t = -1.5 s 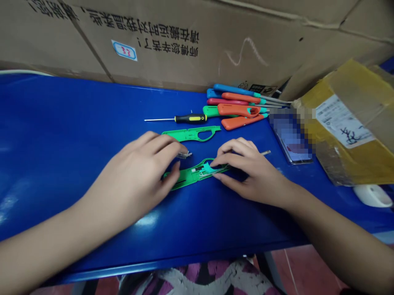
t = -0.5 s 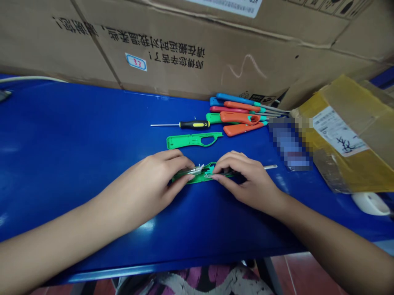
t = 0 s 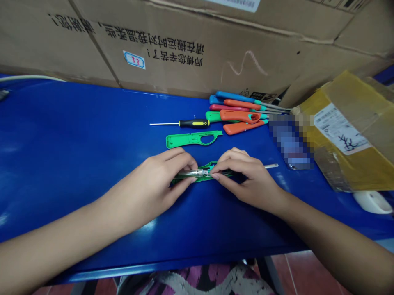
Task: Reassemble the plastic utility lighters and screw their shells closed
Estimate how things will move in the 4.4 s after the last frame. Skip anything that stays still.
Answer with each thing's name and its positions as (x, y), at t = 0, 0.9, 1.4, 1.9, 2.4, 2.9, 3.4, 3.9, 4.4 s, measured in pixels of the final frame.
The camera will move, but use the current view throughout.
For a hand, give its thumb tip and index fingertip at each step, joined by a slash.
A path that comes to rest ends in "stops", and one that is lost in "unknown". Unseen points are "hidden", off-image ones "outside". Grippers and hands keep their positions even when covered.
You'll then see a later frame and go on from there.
clear lighter fuel tank: (191, 173) (198, 175) (198, 175) (199, 175) (201, 176) stops
left hand: (193, 176)/(196, 176) (200, 181)/(206, 174) (199, 182)/(206, 174) (200, 181)/(208, 175) (202, 182)/(212, 174) (201, 182)/(211, 175) (202, 182)/(213, 174) stops

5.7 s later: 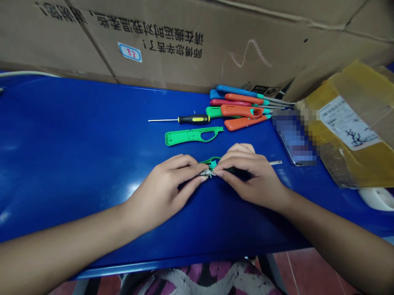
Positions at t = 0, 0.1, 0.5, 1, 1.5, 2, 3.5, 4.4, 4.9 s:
clear lighter fuel tank: (203, 173) (203, 173) (203, 174) (204, 175) (205, 175) (194, 168) (194, 169) (196, 164) (195, 164)
left hand: (205, 178)/(218, 172) (205, 179)/(217, 172) (205, 179)/(216, 172) (205, 182)/(216, 171) (205, 181)/(216, 172) (201, 174)/(205, 168) (199, 171)/(210, 169) (198, 174)/(212, 171) (197, 174)/(214, 170)
right hand: (216, 172)/(215, 177) (216, 171)/(215, 177) (217, 177)/(216, 176) (216, 172)/(219, 178) (216, 173)/(215, 177) (218, 170)/(214, 163) (226, 163)/(221, 159) (229, 170)/(230, 172) (225, 173)/(228, 172)

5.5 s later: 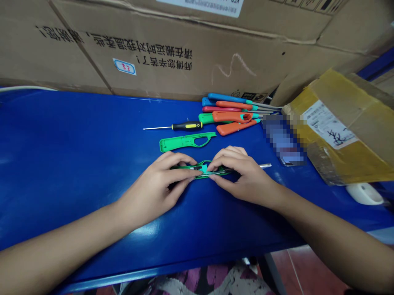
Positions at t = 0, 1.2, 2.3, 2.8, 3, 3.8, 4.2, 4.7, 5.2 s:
clear lighter fuel tank: (188, 168) (188, 171) (190, 172) (191, 170) (186, 174) (181, 175) (182, 171) (181, 177) (181, 177)
left hand: (192, 177)/(206, 174) (190, 180)/(207, 178) (189, 183)/(203, 177) (191, 181)/(205, 176) (191, 175)/(200, 167) (187, 170)/(194, 166) (197, 171)/(197, 166) (193, 161)/(196, 161) (176, 149)/(175, 137)
right hand: (212, 175)/(209, 174) (221, 173)/(221, 174) (225, 170)/(227, 171) (226, 171)/(229, 174) (227, 169)/(226, 170) (223, 170)/(224, 171) (222, 171)/(224, 172) (221, 171)/(223, 172) (208, 200)/(192, 169)

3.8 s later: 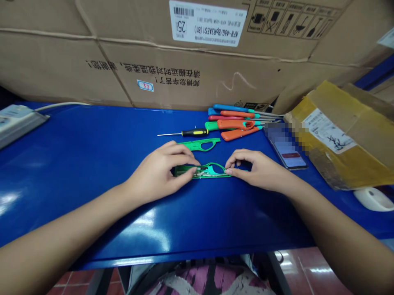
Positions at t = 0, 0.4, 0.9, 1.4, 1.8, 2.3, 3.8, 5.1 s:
green lighter shell cover: (196, 145) (196, 145) (196, 145) (195, 146) (199, 152) (211, 154) (210, 162) (206, 171)
left hand: (195, 168)/(200, 166) (203, 170)/(204, 167) (200, 161)/(203, 161) (185, 151)/(185, 141) (175, 156)/(188, 152) (186, 168)/(187, 161) (188, 180)/(190, 175) (191, 183)/(195, 169)
right hand: (226, 170)/(227, 172) (226, 171)/(227, 172) (225, 171)/(227, 172) (213, 196)/(199, 169) (223, 165)/(220, 134) (227, 160)/(221, 163) (227, 166)/(215, 158) (226, 177)/(218, 167)

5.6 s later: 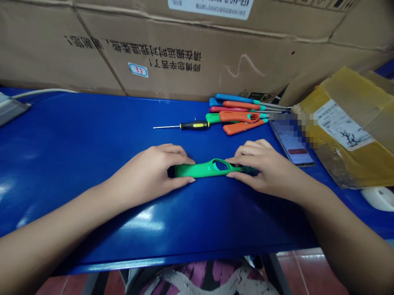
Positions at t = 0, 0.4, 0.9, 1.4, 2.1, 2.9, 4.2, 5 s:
green lighter body with metal nozzle: (211, 172) (210, 172) (209, 173) (208, 172) (210, 170) (213, 162) (218, 178) (209, 160)
green lighter shell cover: (207, 168) (205, 168) (204, 169) (203, 170) (206, 166) (209, 159) (214, 174) (205, 157)
left hand: (193, 179)/(197, 167) (190, 178)/(195, 167) (192, 177)/(194, 169) (190, 181)/(191, 170) (198, 179)/(204, 166) (193, 169)/(199, 156) (206, 186)/(215, 176) (194, 165)/(200, 156)
right hand: (230, 175)/(226, 167) (230, 173)/(237, 175) (229, 175)/(234, 172) (229, 173)/(236, 174) (220, 171)/(217, 162) (232, 163)/(234, 160) (216, 181)/(211, 170) (233, 164)/(228, 159)

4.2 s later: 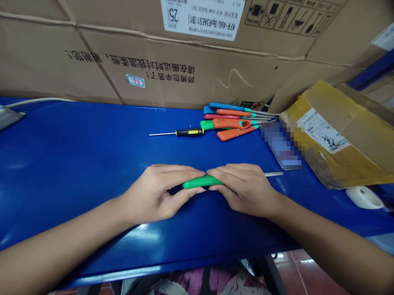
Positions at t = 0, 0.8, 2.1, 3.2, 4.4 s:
green lighter body with metal nozzle: (212, 182) (203, 165) (208, 166) (199, 170) (194, 173)
green lighter shell cover: (208, 179) (200, 163) (206, 169) (196, 173) (192, 176)
black and yellow screwdriver: (180, 133) (180, 133) (180, 133) (180, 138) (209, 137)
left hand: (201, 190)/(209, 180) (189, 170)/(194, 162) (194, 164)/(193, 157) (180, 176)/(185, 167) (180, 183)/(185, 168)
right hand: (211, 185)/(206, 175) (227, 169)/(222, 164) (217, 178)/(215, 163) (194, 143)/(188, 139) (217, 144)/(214, 139)

